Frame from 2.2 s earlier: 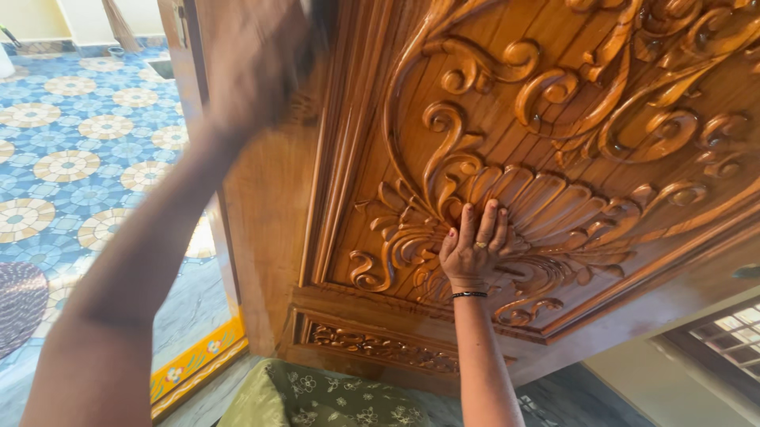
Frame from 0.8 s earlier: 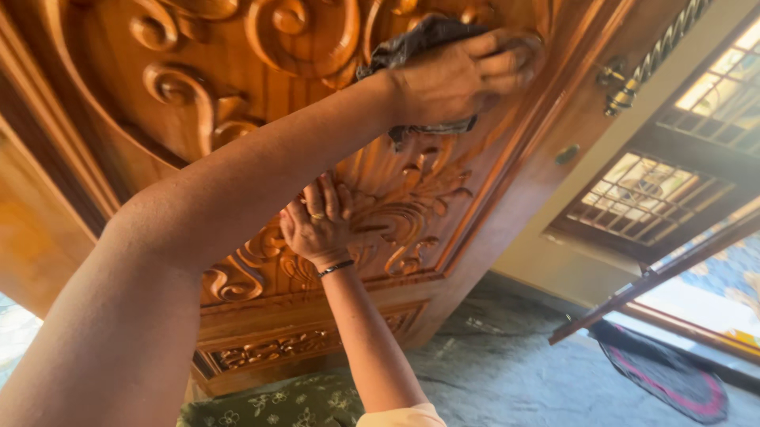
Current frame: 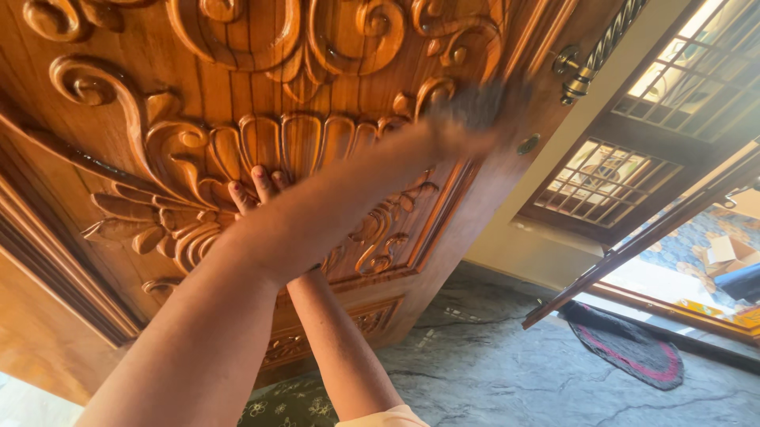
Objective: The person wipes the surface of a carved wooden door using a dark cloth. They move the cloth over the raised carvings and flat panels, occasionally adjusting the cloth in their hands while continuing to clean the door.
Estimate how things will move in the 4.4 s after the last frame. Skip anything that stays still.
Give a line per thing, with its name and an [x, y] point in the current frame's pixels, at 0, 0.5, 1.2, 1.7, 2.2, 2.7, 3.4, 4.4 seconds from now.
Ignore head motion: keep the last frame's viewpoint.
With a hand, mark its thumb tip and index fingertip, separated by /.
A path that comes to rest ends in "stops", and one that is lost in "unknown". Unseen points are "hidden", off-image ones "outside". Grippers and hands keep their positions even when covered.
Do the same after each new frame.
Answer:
dark cleaning cloth: [475, 107] [389, 136] [153, 224] [236, 344] [223, 321] [216, 222] [327, 202] [542, 129]
left hand: [504, 90]/[529, 97] [393, 177]/[407, 167] [176, 249]/[176, 220] [200, 317]/[211, 300] [118, 282]/[118, 264] [78, 160]/[5, 98] [73, 167]/[15, 105] [79, 173]/[26, 112]
right hand: [238, 216]/[236, 187] [249, 214]/[250, 199] [232, 241]/[237, 209] [280, 321]/[276, 295] [247, 305]/[251, 293] [180, 257]/[200, 222] [318, 191]/[335, 182] [522, 142]/[550, 144]

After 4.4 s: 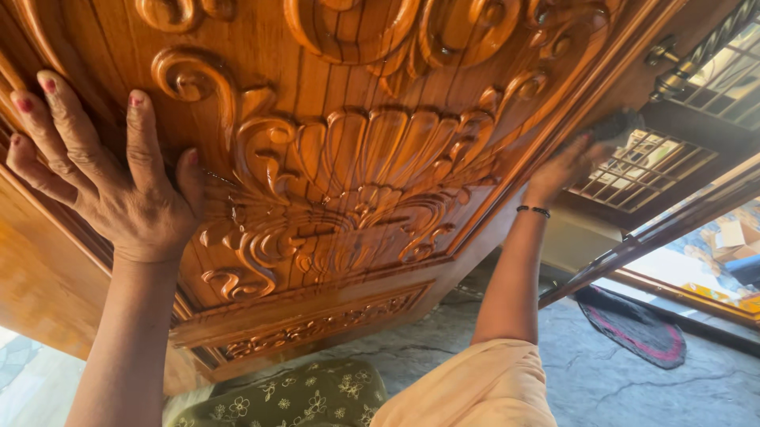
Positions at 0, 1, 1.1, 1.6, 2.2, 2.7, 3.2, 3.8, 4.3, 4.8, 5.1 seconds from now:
dark cleaning cloth: [610, 130] [268, 300] [300, 294] [480, 237] [222, 315] [445, 278] [378, 290] [220, 223] [191, 290] [148, 211] [93, 112]
left hand: [180, 160]/[136, 95] [177, 161]/[134, 98] [179, 162]/[138, 98] [187, 158]/[145, 105] [173, 165]/[137, 100] [183, 150]/[145, 100] [186, 153]/[146, 98] [145, 157]/[131, 107] [127, 170]/[77, 117] [99, 176]/[30, 113] [94, 168]/[41, 121]
right hand: [589, 143]/[615, 146] [268, 303]/[264, 304] [287, 295]/[287, 293] [474, 240]/[479, 230] [216, 325]/[208, 322] [437, 280]/[436, 279] [376, 285]/[387, 281] [213, 243]/[218, 229] [176, 306]/[181, 296] unknown

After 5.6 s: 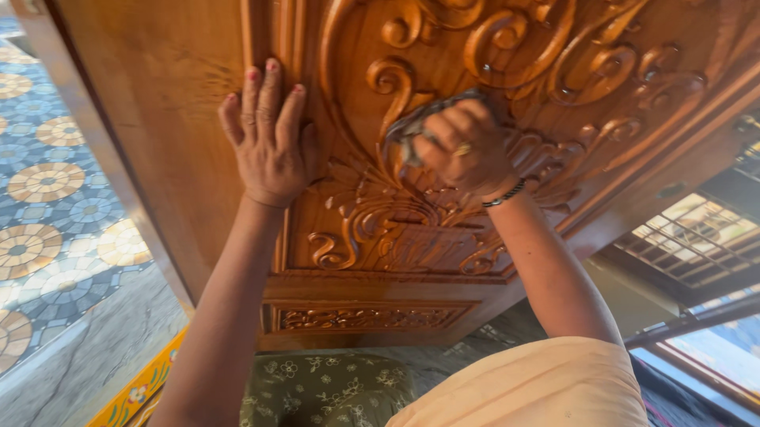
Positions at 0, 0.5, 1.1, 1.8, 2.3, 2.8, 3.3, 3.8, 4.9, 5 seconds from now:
dark cleaning cloth: [433, 121] [652, 131] [410, 189] [593, 187] [537, 240] [477, 254] [353, 237] [470, 269] [312, 262] [343, 280]
right hand: [424, 140]/[424, 144] [651, 139]/[651, 131] [411, 197]/[409, 185] [596, 187]/[596, 184] [537, 247]/[555, 232] [472, 255]/[499, 246] [350, 251]/[346, 240] [463, 272]/[464, 268] [309, 276]/[301, 267] [341, 292]/[338, 288]

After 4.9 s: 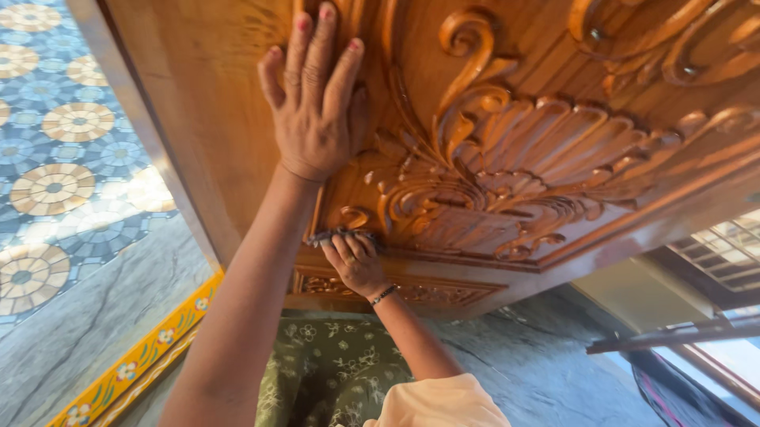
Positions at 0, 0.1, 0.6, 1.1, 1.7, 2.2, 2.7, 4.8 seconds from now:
dark cleaning cloth: [337, 238] [366, 258] [535, 284] [386, 289] [494, 271] [730, 161] [447, 95] outside
left hand: [356, 85]/[351, 41] [359, 85]/[353, 43] [357, 89]/[346, 43] [356, 87]/[346, 40] [358, 92]/[353, 37] [360, 98]/[353, 47] [352, 88]/[344, 42] [353, 31]/outside
right hand: [333, 252]/[326, 242] [363, 271]/[361, 266] [534, 293]/[540, 279] [403, 267]/[410, 260] [516, 253]/[509, 249] [664, 196]/[711, 173] [491, 117]/[475, 103] [589, 79]/[623, 57]

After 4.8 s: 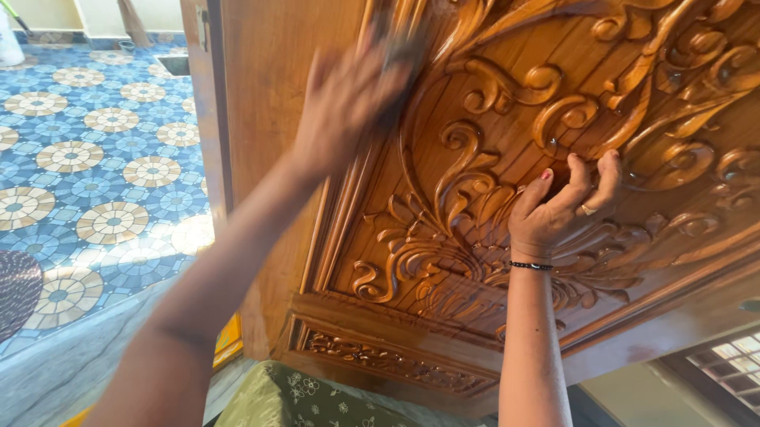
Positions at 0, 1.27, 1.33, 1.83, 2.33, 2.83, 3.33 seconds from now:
dark cleaning cloth: [401, 59] [311, 39] [307, 38] [264, 212] [267, 55] [252, 283] [329, 199]
right hand: [551, 169]/[576, 156] [547, 173]/[565, 155] [547, 172]/[565, 154] [537, 175]/[552, 154] [537, 173]/[557, 158] [533, 176]/[551, 159] [546, 185]/[559, 163]

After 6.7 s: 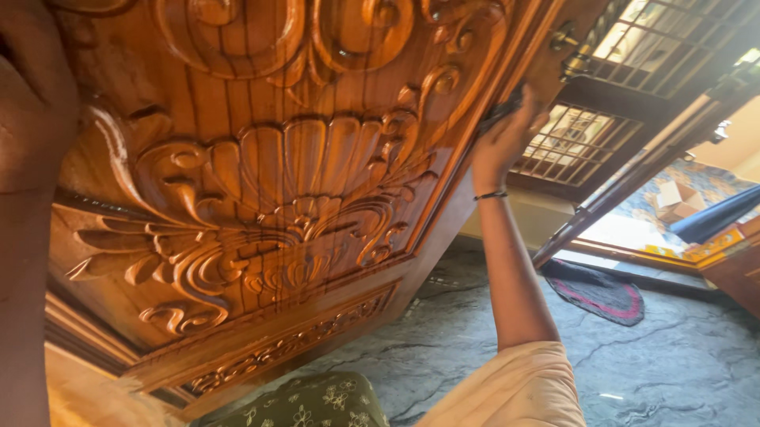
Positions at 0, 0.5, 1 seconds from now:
dark cleaning cloth: [501, 114] [459, 207] [487, 139]
right hand: [514, 119]/[528, 83] [457, 203]/[475, 197] [470, 160]/[493, 142]

